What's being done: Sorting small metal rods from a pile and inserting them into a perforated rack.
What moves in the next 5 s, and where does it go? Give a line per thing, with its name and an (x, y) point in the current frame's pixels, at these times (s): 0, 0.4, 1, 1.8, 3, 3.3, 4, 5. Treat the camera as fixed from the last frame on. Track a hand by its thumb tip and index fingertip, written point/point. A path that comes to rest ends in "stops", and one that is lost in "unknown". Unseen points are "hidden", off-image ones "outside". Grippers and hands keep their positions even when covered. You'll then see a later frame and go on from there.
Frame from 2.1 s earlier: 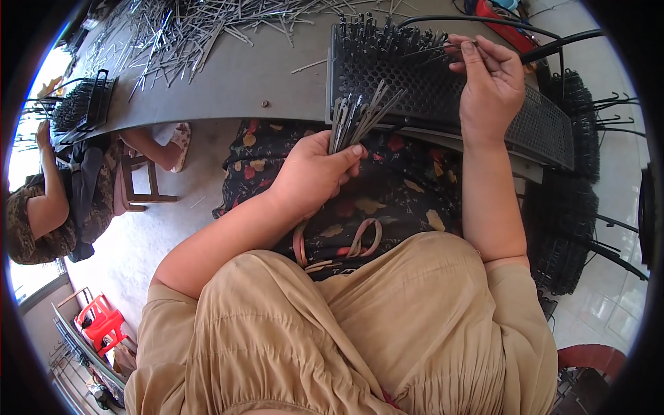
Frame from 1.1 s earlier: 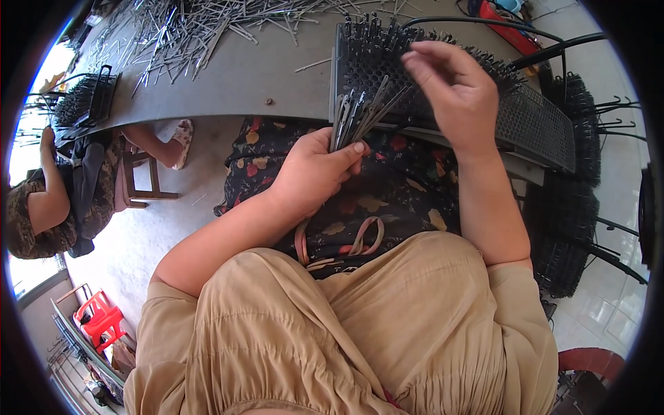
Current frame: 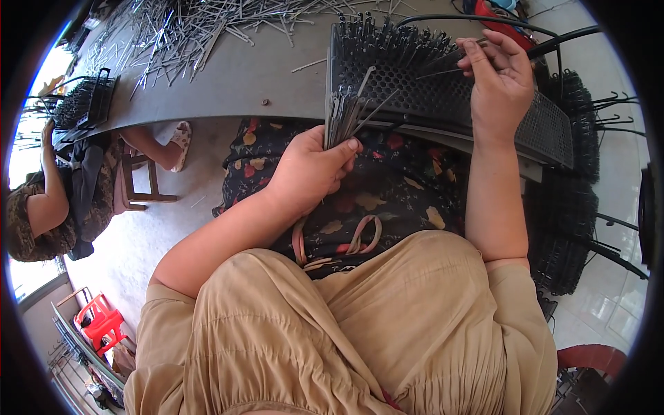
bundle of thin metal rods: (343, 121) (329, 120) (334, 122) (341, 108) (373, 129) (375, 127) (373, 127) (372, 102)
few thin metal rods: (448, 71) (416, 91) (372, 123) hidden hidden hidden hidden hidden
thin metal rod: hidden hidden hidden hidden (393, 104) (404, 95) hidden hidden
left hand: (354, 143)/(355, 149) (348, 130)/(354, 131) (345, 129)/(360, 130) (358, 120)/(363, 127) (380, 152)/(378, 163) (383, 149)/(386, 160) (382, 145)/(388, 147) (391, 124)/(391, 127)
right hand: (472, 43)/(482, 32) (458, 52)/(461, 35) (366, 185)/(362, 166) (384, 161)/(387, 153) (446, 52)/(452, 44) (430, 71)/(429, 58) (433, 52)/(437, 47) (422, 102)/(419, 89)

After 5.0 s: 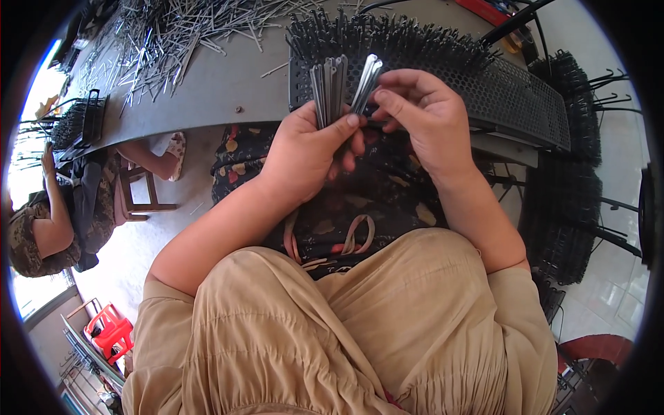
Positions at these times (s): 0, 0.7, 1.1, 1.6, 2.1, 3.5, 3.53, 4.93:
bundle of thin metal rods: (334, 99) (339, 104) (341, 110) (332, 102) (340, 109) (338, 109) (339, 110) (354, 118)
thin metal rod: (367, 93) (409, 71) hidden hidden hidden hidden hidden hidden
thin metal rod: hidden hidden hidden (376, 99) (448, 36) hidden hidden hidden
thin metal rod: hidden hidden hidden hidden hidden (372, 105) (372, 107) (458, 41)
left hand: (355, 119)/(357, 122) (350, 125)/(356, 127) (350, 126)/(355, 126) (348, 123)/(349, 122) (352, 127)/(355, 127) (358, 132)/(360, 135) (357, 132)/(359, 135) (362, 141)/(368, 138)
right hand: (384, 92)/(383, 79) (424, 52)/(446, 29) (413, 39)/(419, 25) (401, 73)/(409, 51) (435, 39)/(465, 23) (449, 49)/(469, 33) (446, 46)/(468, 31) (450, 43)/(470, 33)

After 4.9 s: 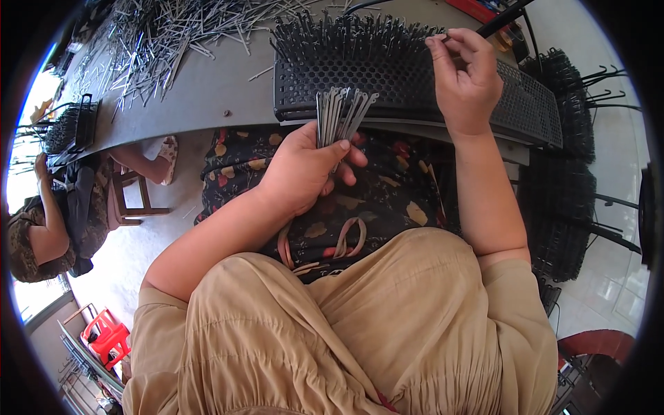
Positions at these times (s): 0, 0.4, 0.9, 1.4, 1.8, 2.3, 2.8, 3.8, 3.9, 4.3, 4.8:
bundle of thin metal rods: (337, 119) (335, 112) (338, 116) (339, 116) (339, 116) (342, 121) (341, 122) (334, 116) (334, 116) (334, 118) (353, 121)
thin metal rod: hidden (363, 108) (456, 45) (439, 38) hidden hidden hidden hidden hidden hidden hidden
thin metal rod: hidden hidden hidden hidden (367, 116) (420, 90) (439, 39) hidden hidden hidden hidden
thin metal rod: hidden hidden hidden hidden hidden (376, 125) (375, 126) (371, 116) (371, 116) (369, 117) (431, 89)
left hand: (346, 142)/(352, 139) (347, 135)/(350, 134) (348, 139)/(352, 139) (349, 139)/(353, 139) (347, 137)/(351, 138) (353, 143)/(356, 143) (353, 144)/(357, 144) (350, 136)/(357, 137) (349, 136)/(357, 138) (348, 136)/(356, 140) (362, 143)/(373, 142)
right hand: (432, 40)/(452, 30) (373, 101)/(375, 86) (451, 48)/(470, 38) (436, 42)/(454, 31) (434, 42)/(437, 39) (449, 56)/(454, 51) (442, 44)/(447, 36) (446, 62)/(440, 41) (445, 58)/(437, 37) (448, 52)/(442, 37) (452, 69)/(465, 57)

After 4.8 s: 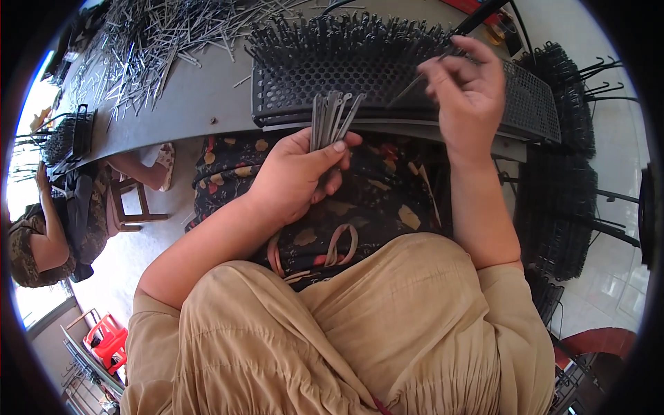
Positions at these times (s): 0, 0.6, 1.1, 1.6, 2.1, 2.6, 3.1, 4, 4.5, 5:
bundle of thin metal rods: (331, 122) (344, 122) (348, 127) (346, 126) (352, 130) (351, 130) (353, 128) (335, 121) (354, 120) (352, 121)
few thin metal rods: hidden (371, 119) (383, 133) (458, 55) (455, 50) (435, 36) hidden hidden hidden hidden
thin metal rod: hidden hidden hidden hidden hidden hidden hidden (371, 113) (406, 113) (473, 50)
left hand: (340, 145)/(352, 143) (361, 139)/(366, 139) (371, 145)/(373, 141) (366, 146)/(369, 148) (370, 150)/(373, 151) (368, 151)/(371, 152) (369, 147)/(375, 151) (354, 134)/(361, 139) (374, 136)/(383, 140) (362, 140)/(371, 142)
right hand: (432, 63)/(446, 50) (427, 50)/(427, 36) (389, 118)/(391, 98) (491, 52)/(497, 45) (479, 46)/(484, 36) (444, 33)/(444, 31) (444, 42)/(438, 32) (454, 52)/(460, 40) (404, 112)/(402, 87) (468, 51)/(486, 41)

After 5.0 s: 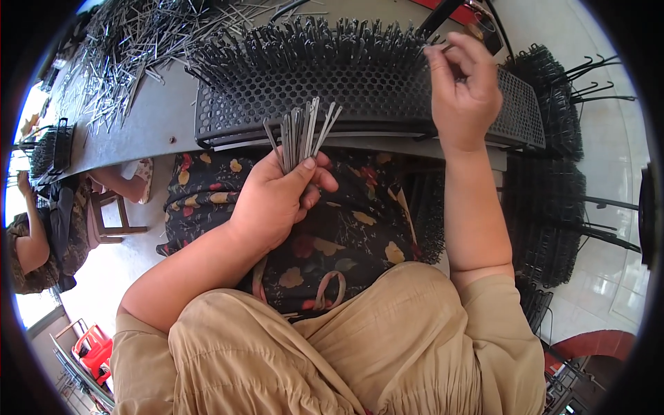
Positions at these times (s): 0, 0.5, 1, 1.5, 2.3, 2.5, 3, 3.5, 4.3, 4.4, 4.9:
bundle of thin metal rods: (300, 139) (302, 139) (300, 142) (300, 143) (294, 142) (281, 146) (204, 165) (187, 170) (189, 167) (189, 166) (182, 171)
thin metal rod: (330, 127) (339, 130) (397, 111) (382, 109) (428, 42) hidden hidden hidden hidden hidden hidden
thin metal rod: hidden hidden hidden (329, 120) (326, 123) (317, 122) (220, 71) (183, 54) hidden hidden hidden
thin metal rod: hidden hidden hidden hidden hidden hidden hidden hidden (209, 149) (208, 150) (192, 139)
left hand: (311, 159)/(321, 160) (316, 157)/(328, 162) (315, 163)/(327, 168) (317, 164)/(322, 166) (310, 167)/(315, 168) (299, 167)/(307, 167) (215, 175)/(228, 168) (199, 179)/(208, 176) (201, 177)/(212, 174) (201, 177)/(212, 174) (194, 179)/(207, 170)
right hand: (430, 50)/(450, 36) (431, 68)/(431, 58) (409, 93)/(397, 89) (417, 75)/(436, 56) (436, 49)/(439, 38) (317, 123)/(316, 106) (226, 62)/(237, 18) (202, 68)/(184, 60) (179, 71)/(177, 62) (180, 75)/(177, 66) (188, 123)/(190, 99)

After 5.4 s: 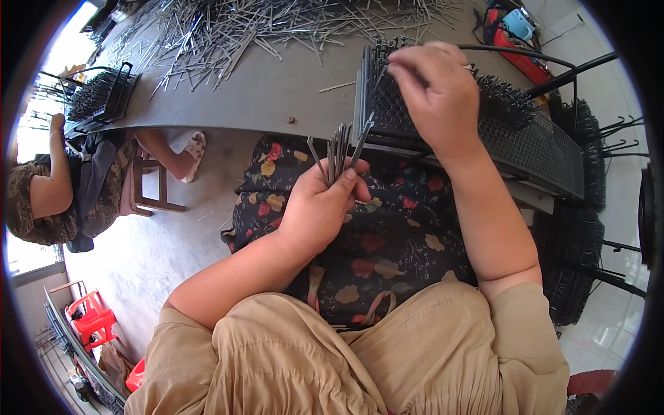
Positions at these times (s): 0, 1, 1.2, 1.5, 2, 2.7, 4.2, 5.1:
bundle of thin metal rods: (337, 157) (335, 150) (334, 151) (337, 150) (340, 154) (349, 157) (355, 158) (364, 157)
few thin metal rods: (362, 141) (423, 76) (415, 82) (409, 51) hidden hidden hidden hidden
thin metal rod: hidden (365, 137) (365, 139) (366, 138) (373, 148) (449, 87) hidden hidden
left hand: (352, 170)/(362, 168) (349, 163)/(357, 165) (350, 164)/(359, 165) (351, 164)/(359, 166) (361, 167)/(372, 166) (363, 172)/(375, 174) (367, 173)/(378, 176) (374, 173)/(389, 175)
right hand: (403, 61)/(402, 49) (456, 67)/(458, 56) (446, 72)/(447, 58) (426, 61)/(425, 45) (378, 135)/(372, 113) (482, 81)/(480, 67) (414, 61)/(413, 45) (426, 109)/(424, 84)

